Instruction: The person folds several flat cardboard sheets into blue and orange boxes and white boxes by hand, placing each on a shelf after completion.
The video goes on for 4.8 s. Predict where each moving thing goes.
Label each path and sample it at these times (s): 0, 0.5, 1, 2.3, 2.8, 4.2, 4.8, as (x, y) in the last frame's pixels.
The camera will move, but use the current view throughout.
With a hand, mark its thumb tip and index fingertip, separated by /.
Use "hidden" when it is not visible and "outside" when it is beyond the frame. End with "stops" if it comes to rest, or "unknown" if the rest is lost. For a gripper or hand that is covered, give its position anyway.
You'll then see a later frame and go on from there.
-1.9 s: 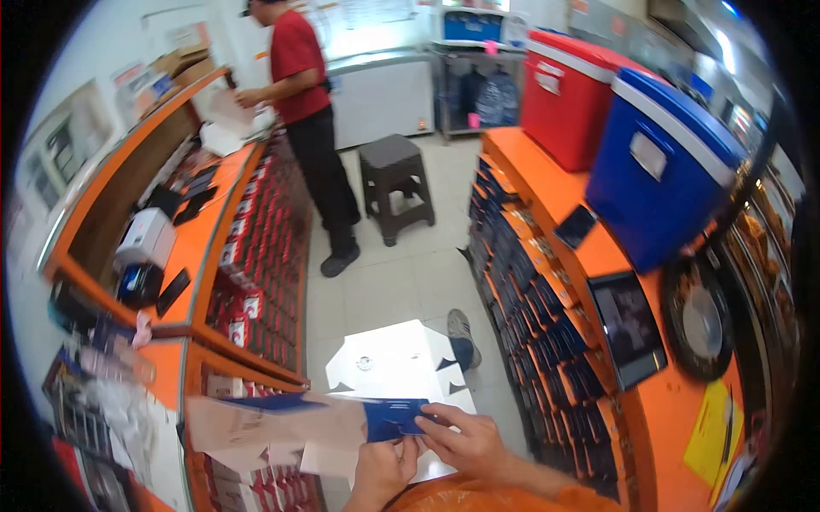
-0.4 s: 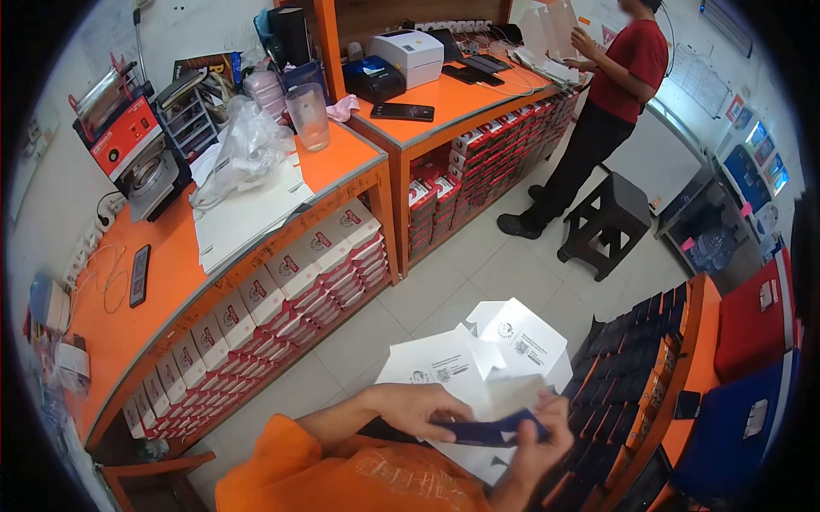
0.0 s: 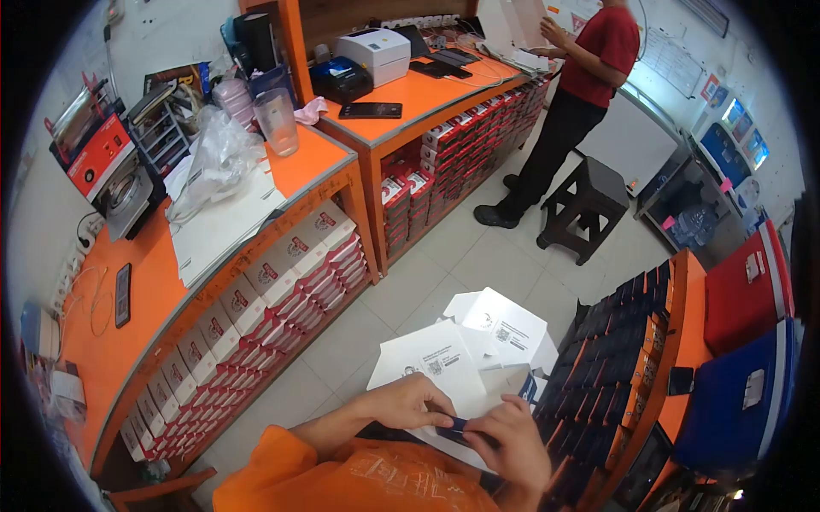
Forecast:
blue and orange cardboard box: (500, 365) (473, 365) (473, 395) (521, 387) (514, 408) (659, 343) (667, 328)
left hand: (448, 423)/(452, 421) (469, 373)/(476, 356) (479, 385)/(480, 371) (464, 436)/(504, 365) (464, 449)/(507, 379) (520, 407)/(534, 379) (483, 426)/(495, 411)
right hand: (469, 437)/(472, 427) (458, 437)/(486, 419) (488, 413)/(496, 396) (519, 396)/(535, 368) (502, 445)/(496, 387) (648, 347)/(634, 349) (659, 334)/(654, 339)

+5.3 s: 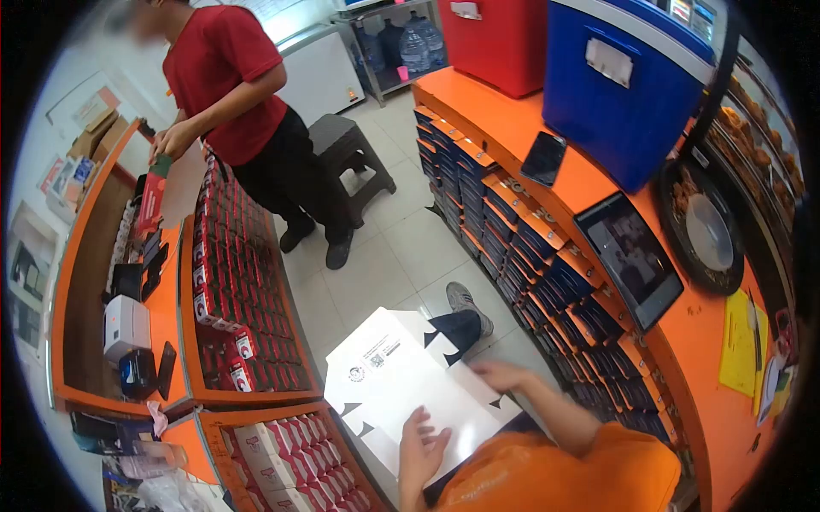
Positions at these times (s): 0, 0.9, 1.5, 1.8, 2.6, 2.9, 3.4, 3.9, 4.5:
blue and orange cardboard box: (413, 394) (351, 418) (402, 412) (394, 421) (400, 419) (401, 422) (354, 429) (396, 479) (410, 469)
left hand: (445, 426)/(429, 410) (429, 428)/(396, 410) (410, 471)/(408, 480) (405, 479)/(392, 482) (421, 475)/(421, 469) (430, 482)/(428, 476) (352, 474)/(340, 450) (391, 441)/(376, 425) (398, 452)/(385, 435)
right hand: (463, 376)/(457, 378) (455, 442)/(452, 430) (446, 457)/(434, 440) (455, 489)/(428, 461) (437, 494)/(432, 483) (433, 486)/(425, 479) (423, 490)/(404, 471) (427, 467)/(423, 447) (432, 472)/(437, 453)

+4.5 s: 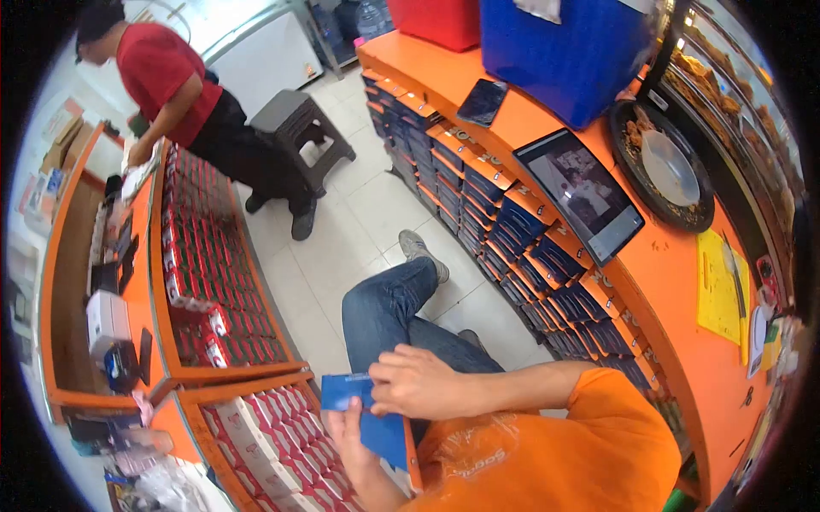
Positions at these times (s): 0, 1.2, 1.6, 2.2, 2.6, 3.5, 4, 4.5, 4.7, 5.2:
blue and orange cardboard box: (372, 422) (364, 417) (364, 425) (349, 382) (374, 321) (436, 161) (453, 138) (445, 141) (445, 142) hidden
left hand: (348, 398)/(336, 382) (359, 451)/(337, 385) (383, 446)/(330, 379) (297, 380)/(317, 351) (356, 348)/(343, 313) (357, 330)/(360, 323) (356, 330)/(360, 324) (357, 331)/(359, 325) (356, 332)/(358, 324) (180, 472)/(176, 471)
right hand: (381, 416)/(384, 395) (363, 368)/(362, 365) (380, 430)/(366, 395) (408, 416)/(366, 381) (402, 337)/(413, 285) (431, 179)/(444, 182) (448, 151)/(459, 151) (450, 145)/(459, 145) (449, 146)/(455, 145) (406, 307)/(405, 304)

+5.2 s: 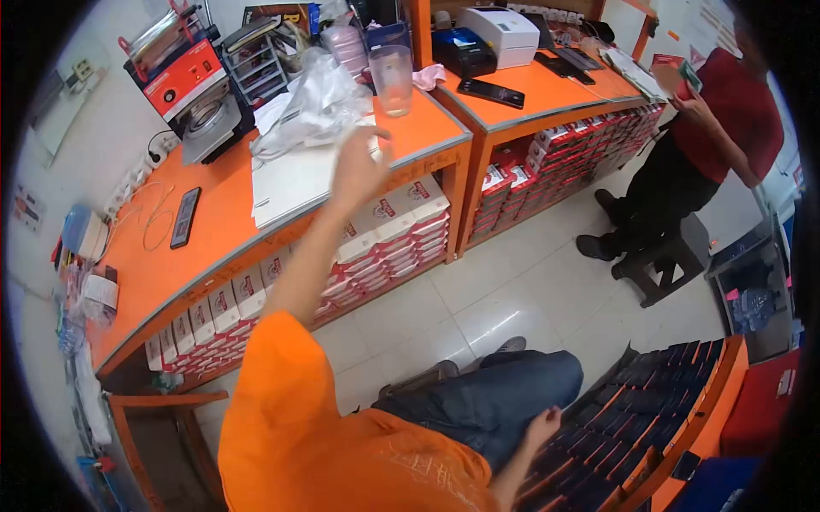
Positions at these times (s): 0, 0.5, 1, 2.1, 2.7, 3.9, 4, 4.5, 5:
stack of flat cardboard box sheets: (297, 179) (297, 179) (284, 182) (271, 186) (263, 169) (545, 415) (532, 403) (528, 401) (524, 376)
crumpled clear plastic bag: (314, 105) (314, 105) (309, 105) (303, 112) (293, 76) hidden hidden (349, 104) (349, 104)
left hand: (386, 141)/(386, 133) (381, 139)/(355, 132) (339, 153)/(323, 148) (323, 176)/(308, 157) (259, 106)/(253, 104) (507, 488)/(523, 478) (526, 461)/(545, 448) (506, 362)/(526, 350) (501, 396)/(512, 374)
right hand: (548, 407)/(549, 404) (544, 406)/(548, 401) (547, 407)/(548, 404) (547, 407)/(549, 403) (547, 406)/(550, 403) (531, 454)/(530, 445) (529, 449)/(529, 442) (552, 448)/(553, 438) (546, 394)/(557, 409)

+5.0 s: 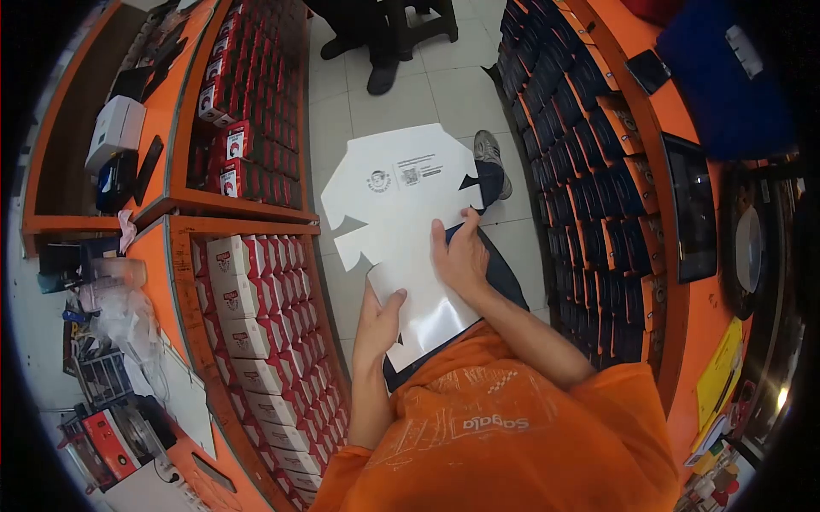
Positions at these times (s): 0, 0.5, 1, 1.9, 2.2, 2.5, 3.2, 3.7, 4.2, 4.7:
stack of flat cardboard box sheets: (407, 237) (425, 237) (399, 247) (417, 248) (435, 246) (427, 254) (426, 238) (404, 226) (402, 233) (416, 233)
left hand: (399, 289)/(386, 261) (419, 250)/(371, 256) (357, 265)/(347, 251) (338, 186)/(350, 175) (361, 193)/(366, 179) (375, 190)/(358, 175) (408, 321)/(392, 298) (390, 283)/(354, 263) (403, 312)/(351, 268) (405, 306)/(384, 304)
right hand: (435, 224)/(469, 209) (477, 226)/(479, 222) (414, 240)/(449, 193) (493, 173)/(470, 176) (434, 162)/(468, 132) (416, 181)/(452, 146) (469, 299)/(490, 267) (458, 268)/(492, 225) (442, 293)/(427, 274) (463, 281)/(472, 272)

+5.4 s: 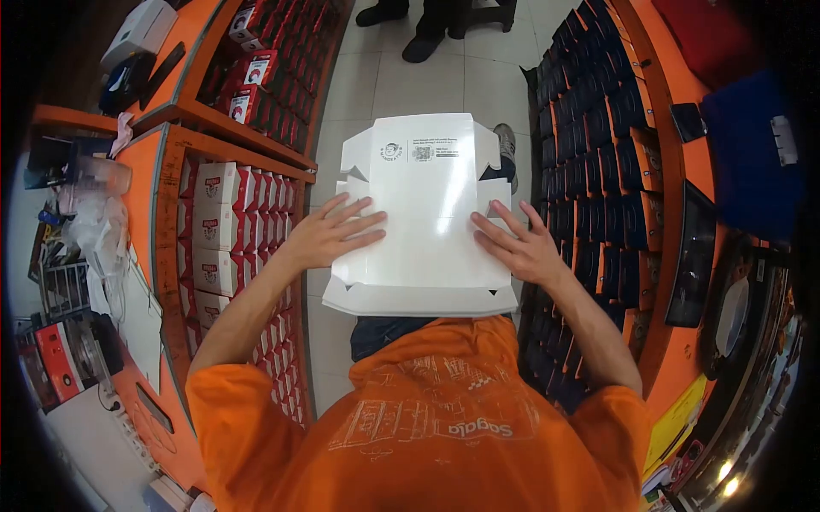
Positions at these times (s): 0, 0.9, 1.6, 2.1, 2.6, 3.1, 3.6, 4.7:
stack of flat cardboard box sheets: (423, 218) (424, 279) (429, 317) (432, 279) (433, 266) (432, 221) (447, 215) (436, 223)
left hand: (353, 238)/(381, 228) (331, 261)/(325, 233) (349, 277)/(351, 262) (428, 204)/(379, 184) (366, 309)/(360, 275) (424, 265)/(393, 224) (495, 261)/(487, 249) (223, 368)/(148, 295)
right hand: (501, 238)/(481, 229) (469, 204)/(477, 149) (476, 276)/(460, 257) (464, 151)/(459, 159) (500, 296)/(492, 283) (457, 258)/(501, 231) (481, 283)/(505, 241) (503, 269)/(506, 255)

